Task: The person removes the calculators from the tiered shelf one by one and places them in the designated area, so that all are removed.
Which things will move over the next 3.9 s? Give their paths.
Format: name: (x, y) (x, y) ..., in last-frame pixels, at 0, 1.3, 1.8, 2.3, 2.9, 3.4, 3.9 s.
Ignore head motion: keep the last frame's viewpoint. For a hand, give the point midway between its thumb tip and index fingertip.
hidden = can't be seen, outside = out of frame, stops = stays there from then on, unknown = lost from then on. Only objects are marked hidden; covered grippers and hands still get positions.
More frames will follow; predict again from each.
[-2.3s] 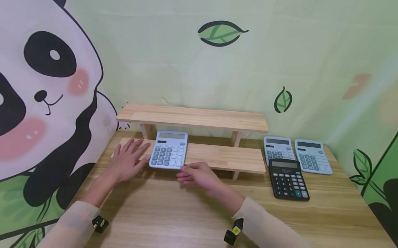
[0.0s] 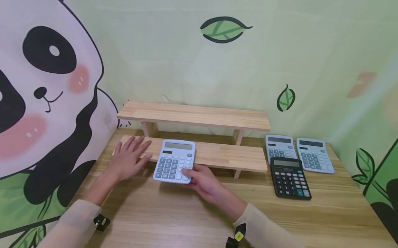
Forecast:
light blue calculator: (175, 161) (223, 142) (273, 144) (318, 160) (333, 182) (330, 180) (327, 180)
right hand: (181, 165) (227, 147) (273, 148) (316, 161) (332, 181) (330, 181) (328, 182)

